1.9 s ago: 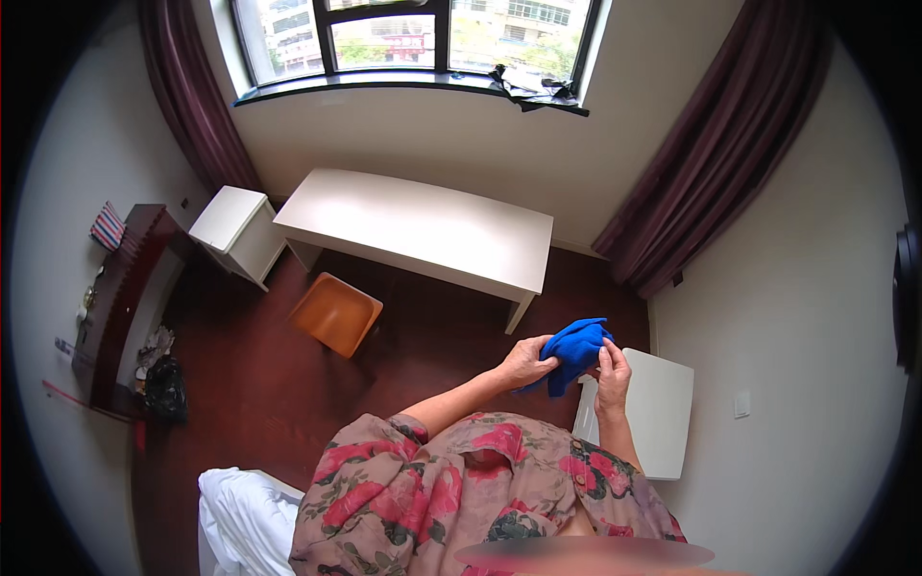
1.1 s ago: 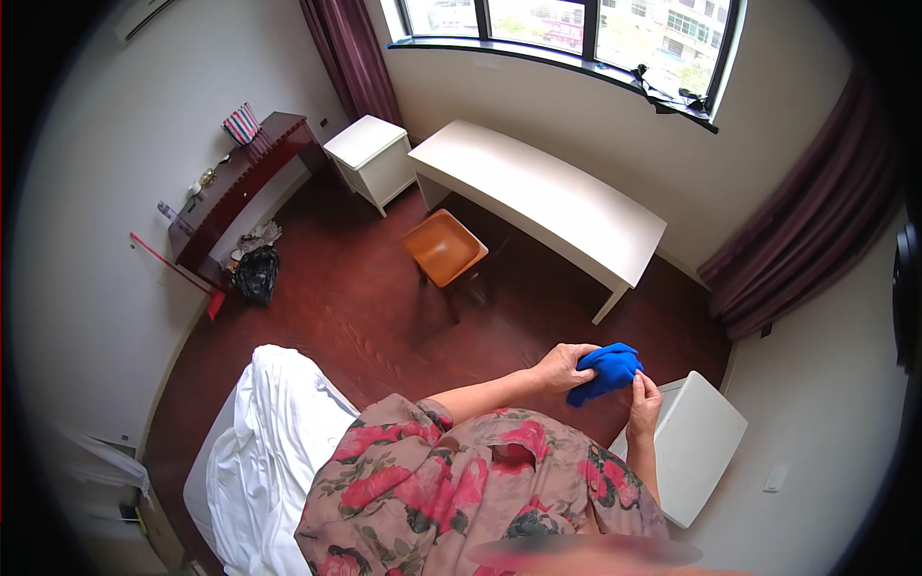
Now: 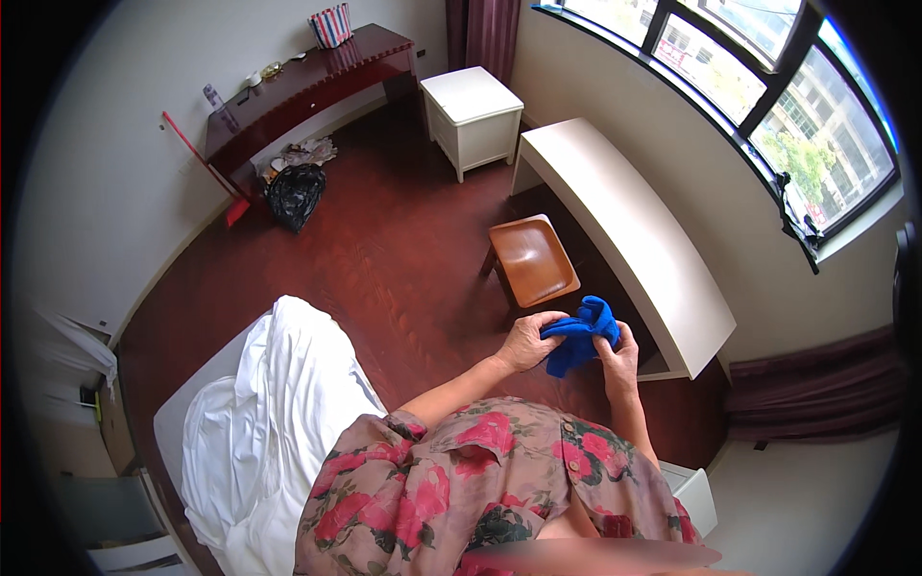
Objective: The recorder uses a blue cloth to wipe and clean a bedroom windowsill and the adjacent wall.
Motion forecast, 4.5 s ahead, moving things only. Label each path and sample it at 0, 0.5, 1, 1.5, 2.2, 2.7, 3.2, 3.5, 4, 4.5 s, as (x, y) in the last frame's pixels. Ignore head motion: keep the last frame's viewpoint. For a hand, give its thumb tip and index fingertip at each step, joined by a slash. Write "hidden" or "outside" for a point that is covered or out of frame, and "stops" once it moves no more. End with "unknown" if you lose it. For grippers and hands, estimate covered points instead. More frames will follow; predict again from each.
blue cloth: (581, 334) (530, 272) (476, 220) (417, 166) (392, 118) (384, 115) (403, 105) (404, 113) (399, 136) (380, 142)
left hand: (565, 335)/(567, 316) (518, 275)/(517, 263) (467, 226)/(462, 217) (412, 168)/(412, 164) (387, 120)/(383, 119) (378, 114)/(375, 115) (395, 103)/(396, 105) (396, 111)/(396, 115) (391, 135)/(389, 139) (371, 141)/(371, 145)
right hand: (595, 335)/(599, 326) (544, 267)/(544, 260) (485, 208)/(484, 208) (425, 154)/(427, 160) (397, 109)/(401, 113) (390, 103)/(393, 110) (458, 117)/(456, 124) (484, 144)/(481, 155) (480, 140)/(484, 155) (454, 156)/(454, 169)

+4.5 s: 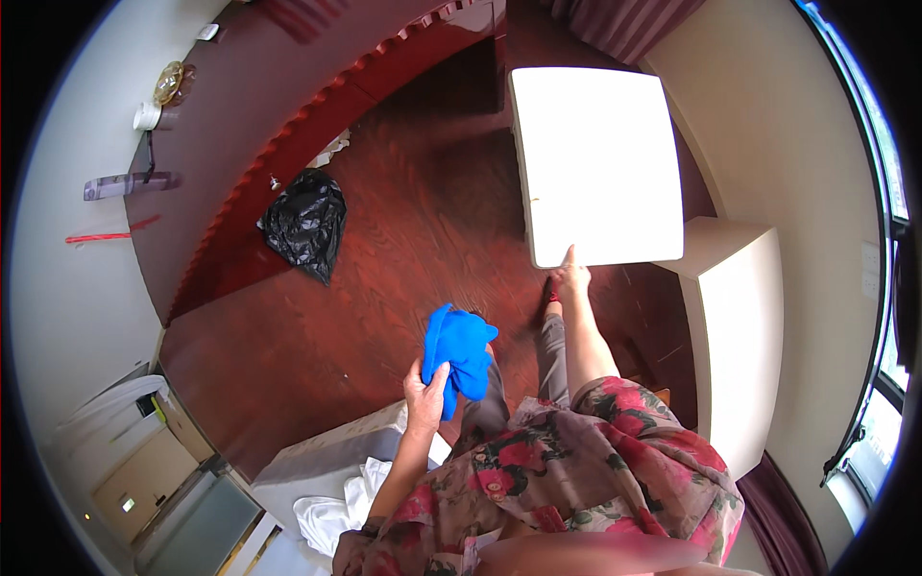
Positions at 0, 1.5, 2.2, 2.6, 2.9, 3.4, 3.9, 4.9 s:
blue cloth: (460, 351) (619, 283) (737, 187) (757, 104) (778, 60) (747, 13) outside hidden
white nightstand: (595, 167) (522, 167) stops
left hand: (443, 361)/(443, 359) (614, 285)/(607, 271) (724, 179)/(715, 167) (745, 90)/(727, 73) (770, 52)/(746, 28) (729, 7)/outside outside unknown
right hand: (573, 243)/(567, 253) (656, 274)/(625, 255) (759, 179)/(746, 157) (777, 92)/(764, 82) (790, 53)/(782, 40) (763, 13)/outside unknown

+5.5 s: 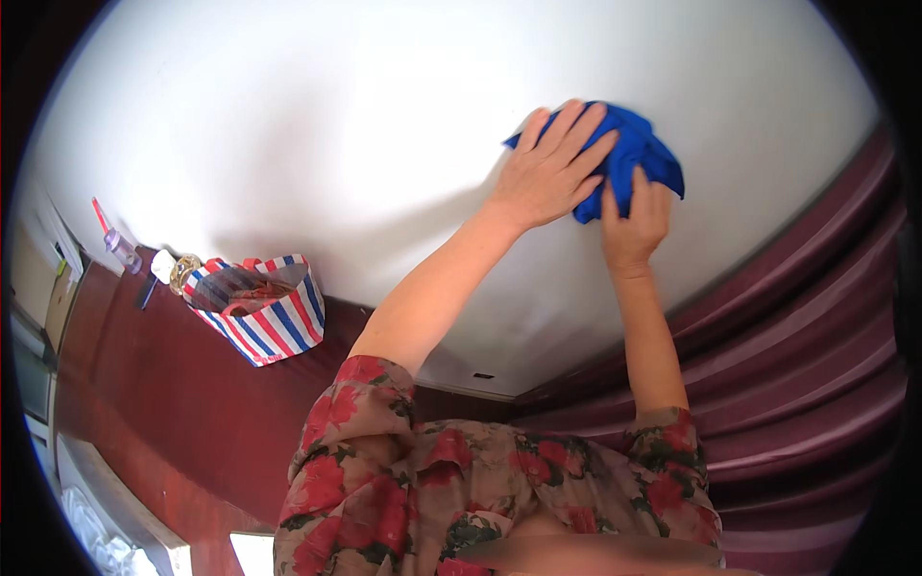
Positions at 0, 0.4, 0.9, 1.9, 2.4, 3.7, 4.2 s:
blue cloth: (611, 153) (525, 142) (437, 194) (384, 223) (385, 224) (304, 162) (269, 159)
red, white and blue striped bag: (259, 308) (259, 308) (259, 308) (267, 306) (236, 319) (217, 323) (217, 323)
left hand: (594, 183)/(608, 141) (520, 161)/(484, 114) (434, 221)/(403, 182) (341, 305)/(330, 294) (315, 340)/(303, 333) (321, 159)/(275, 160) (274, 157)/(244, 153)
right hand: (607, 187)/(631, 166) (534, 160)/(535, 134) (446, 206)/(434, 187) (408, 233)/(388, 205) (410, 232)/(391, 205) (369, 109)/(363, 105) (314, 117)/(318, 114)

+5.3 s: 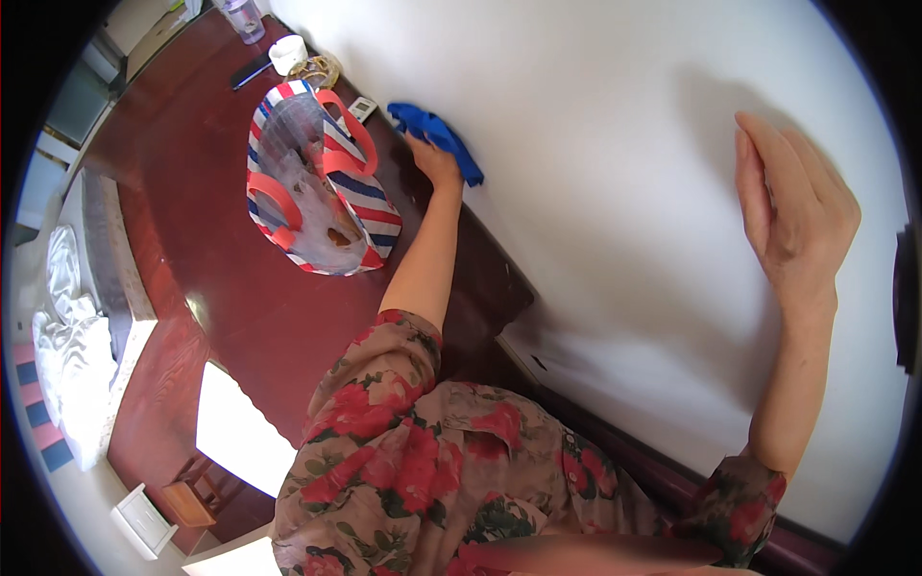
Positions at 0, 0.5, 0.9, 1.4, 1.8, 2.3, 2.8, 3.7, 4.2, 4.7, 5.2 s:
blue cloth: (436, 138) (496, 229) (456, 175) (417, 9) (680, 59) (657, 35) (687, 187) (793, 442) (784, 433) (745, 432) (672, 412)
left hand: (430, 121)/(414, 118) (494, 218)/(473, 207) (445, 160)/(427, 155) outside (712, 109)/(686, 14) (728, 77)/outside (713, 256)/(711, 206) (781, 471)/(802, 459) (807, 420)/(833, 414) (783, 447)/(815, 433) (758, 413)/(803, 401)
right hand: (743, 130)/(750, 129) (735, 124)/(735, 114) (727, 146)/(747, 162) (724, 141)/(754, 175) (734, 158)/(749, 139) (740, 146)/(765, 106) (666, 224)/(685, 194) (761, 433)/(796, 450) (772, 436)/(796, 444) (735, 432)/(756, 438) (655, 412)/(657, 395)

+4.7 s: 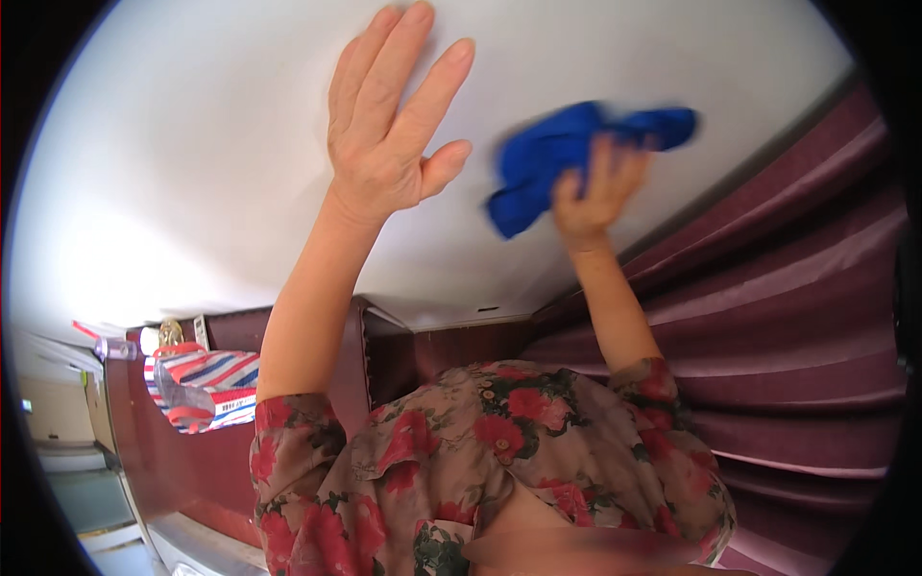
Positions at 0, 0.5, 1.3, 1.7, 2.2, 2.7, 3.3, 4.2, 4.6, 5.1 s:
blue cloth: (573, 156) (533, 234) (503, 274) (436, 309) (473, 321) (595, 259) (532, 282) (427, 301) (522, 301) (517, 288)
left hand: (476, 121)/(468, 45) (447, 151)/(441, 69) (396, 196)/(363, 159) (416, 328)/(413, 333) (453, 302)/(458, 302) (435, 301)/(436, 300) (442, 340)/(447, 341) (449, 363)/(456, 360) (465, 368)/(473, 369) (452, 329)/(451, 324)
right hand: (568, 170)/(591, 141) (522, 254)/(499, 243) (484, 294)/(471, 285) (446, 304)/(435, 300) (472, 322)/(471, 315) (607, 240)/(603, 236) (527, 276)/(532, 269) (430, 295)/(429, 287) (524, 297)/(521, 288) (518, 280)/(522, 276)

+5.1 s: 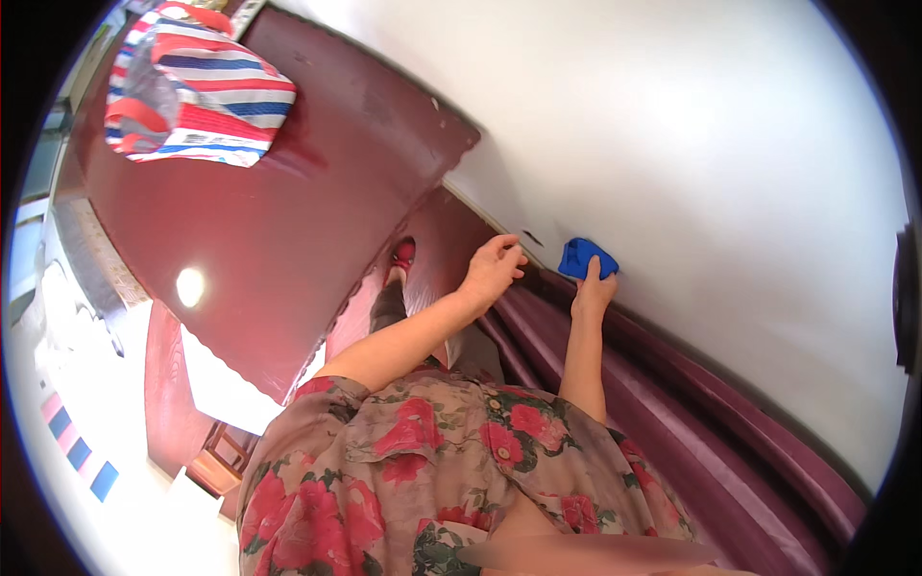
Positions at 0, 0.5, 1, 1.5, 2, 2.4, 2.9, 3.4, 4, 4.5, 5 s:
blue cloth: (586, 259) (516, 72) outside hidden hidden hidden outside outside (843, 217) (648, 259) (606, 346)
left hand: (518, 247)/(515, 235) (557, 178)/(537, 92) (575, 16)/outside unknown
right hand: (596, 258)/(599, 255) (562, 84)/(537, 75) unknown

